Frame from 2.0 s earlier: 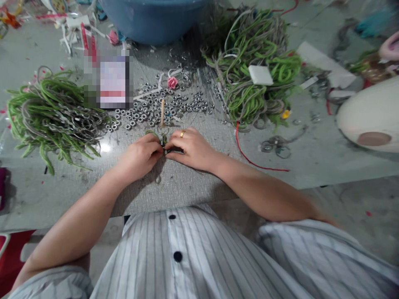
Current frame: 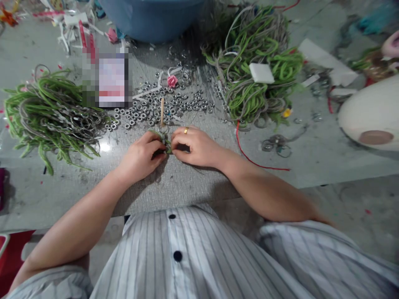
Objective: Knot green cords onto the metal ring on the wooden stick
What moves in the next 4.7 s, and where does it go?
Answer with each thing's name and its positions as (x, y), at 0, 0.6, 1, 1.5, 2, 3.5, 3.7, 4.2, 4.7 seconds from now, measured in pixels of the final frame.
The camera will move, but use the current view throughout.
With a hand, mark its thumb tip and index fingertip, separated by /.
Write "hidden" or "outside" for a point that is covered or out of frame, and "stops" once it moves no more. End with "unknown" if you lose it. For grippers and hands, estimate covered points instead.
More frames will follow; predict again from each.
right hand: (173, 151)/(172, 152) (183, 135)/(182, 138) (193, 119)/(193, 122) (188, 128)/(183, 124) (183, 166)/(177, 165) (169, 150)/(166, 151) (171, 153)/(166, 153) (169, 149)/(169, 152) (168, 150)/(167, 145)

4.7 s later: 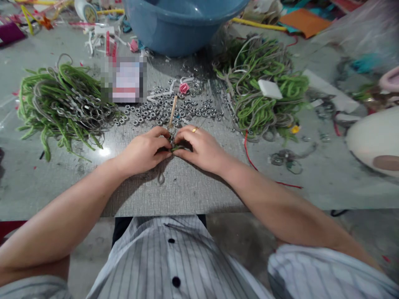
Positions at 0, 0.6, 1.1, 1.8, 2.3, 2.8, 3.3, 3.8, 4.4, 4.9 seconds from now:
left hand: (168, 153)/(170, 151) (168, 154)/(169, 152) (169, 157)/(169, 153) (164, 139)/(168, 147) (171, 147)/(171, 147) (167, 143)/(167, 148) (165, 147)/(167, 149) (166, 151)/(171, 153) stops
right hand: (173, 150)/(173, 145) (177, 171)/(166, 136) (182, 179)/(168, 127) (161, 178)/(161, 179) (177, 136)/(177, 139) (167, 153)/(170, 152) (170, 158)/(171, 155) (172, 158)/(171, 155) (175, 152)/(171, 150) (172, 158)/(172, 158)

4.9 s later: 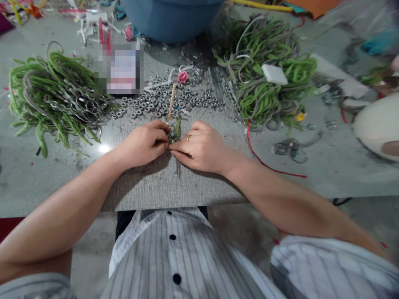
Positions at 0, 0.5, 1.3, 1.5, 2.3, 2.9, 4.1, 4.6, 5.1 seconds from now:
left hand: (165, 144)/(168, 148) (165, 144)/(167, 146) (168, 147)/(169, 145) (168, 148)/(169, 140) (172, 154)/(171, 120) (177, 155)/(155, 118) (161, 138)/(165, 133) (161, 136)/(163, 137) (163, 136)/(162, 140)
right hand: (171, 151)/(172, 151) (170, 155)/(170, 157) (169, 164)/(169, 166) (175, 143)/(173, 143) (174, 146)/(174, 135) (168, 150)/(174, 127) (172, 142)/(169, 140) (175, 134)/(173, 136) (191, 114)/(188, 118)

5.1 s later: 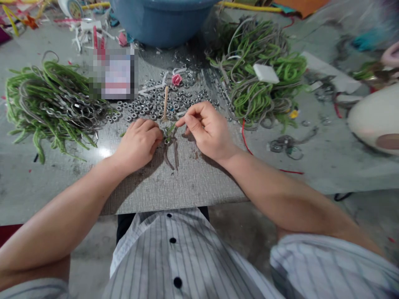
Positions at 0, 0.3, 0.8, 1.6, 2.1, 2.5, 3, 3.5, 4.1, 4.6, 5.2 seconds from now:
left hand: (159, 139)/(159, 142) (158, 138)/(158, 142) (155, 143)/(163, 141) (158, 145)/(169, 151) (153, 144)/(164, 145) (153, 145)/(163, 142) (157, 143)/(158, 141) (160, 145)/(157, 144) (160, 145)/(159, 145) (155, 145)/(160, 140) (161, 148)/(158, 142)
right hand: (184, 116)/(182, 120) (203, 100)/(204, 99) (170, 144)/(167, 129) (181, 133)/(173, 135) (184, 141)/(179, 145) (184, 140)/(175, 138) (175, 145)/(174, 139) (181, 146)/(181, 148) (175, 142)/(178, 142) (178, 141)/(171, 141) (171, 147)/(174, 141)

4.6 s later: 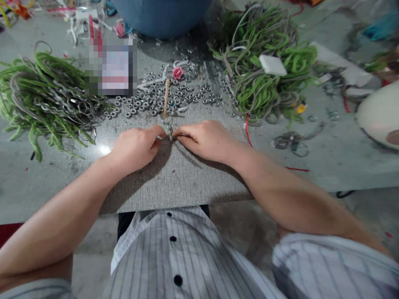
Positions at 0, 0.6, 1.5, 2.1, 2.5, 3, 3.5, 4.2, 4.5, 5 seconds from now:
left hand: (155, 142)/(161, 136) (162, 145)/(158, 139) (155, 152)/(154, 156) (153, 140)/(161, 138) (153, 141)/(160, 138) (155, 145)/(155, 144) (162, 145)/(150, 148) (153, 132)/(159, 130) (160, 139)/(168, 136) (153, 137)/(162, 135)
right hand: (179, 138)/(171, 138) (172, 145)/(175, 138) (184, 153)/(185, 157) (179, 137)/(169, 138) (180, 137)/(170, 138) (178, 144)/(179, 146) (173, 145)/(184, 145) (182, 118)/(175, 113) (187, 113)/(178, 112) (184, 122)/(171, 126)

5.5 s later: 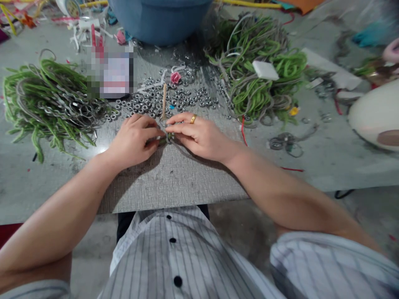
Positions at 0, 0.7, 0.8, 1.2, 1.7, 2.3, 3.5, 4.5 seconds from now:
left hand: (156, 141)/(165, 137) (156, 143)/(167, 138) (156, 143)/(166, 138) (157, 144)/(168, 138) (167, 142)/(166, 137) (170, 143)/(166, 141) (166, 145)/(160, 150) (169, 144)/(162, 148)
right hand: (177, 134)/(161, 136) (176, 140)/(161, 140) (175, 140)/(160, 142) (178, 133)/(167, 137) (175, 137)/(165, 134) (172, 144)/(159, 129) (187, 119)/(178, 118) (178, 142)/(172, 148)

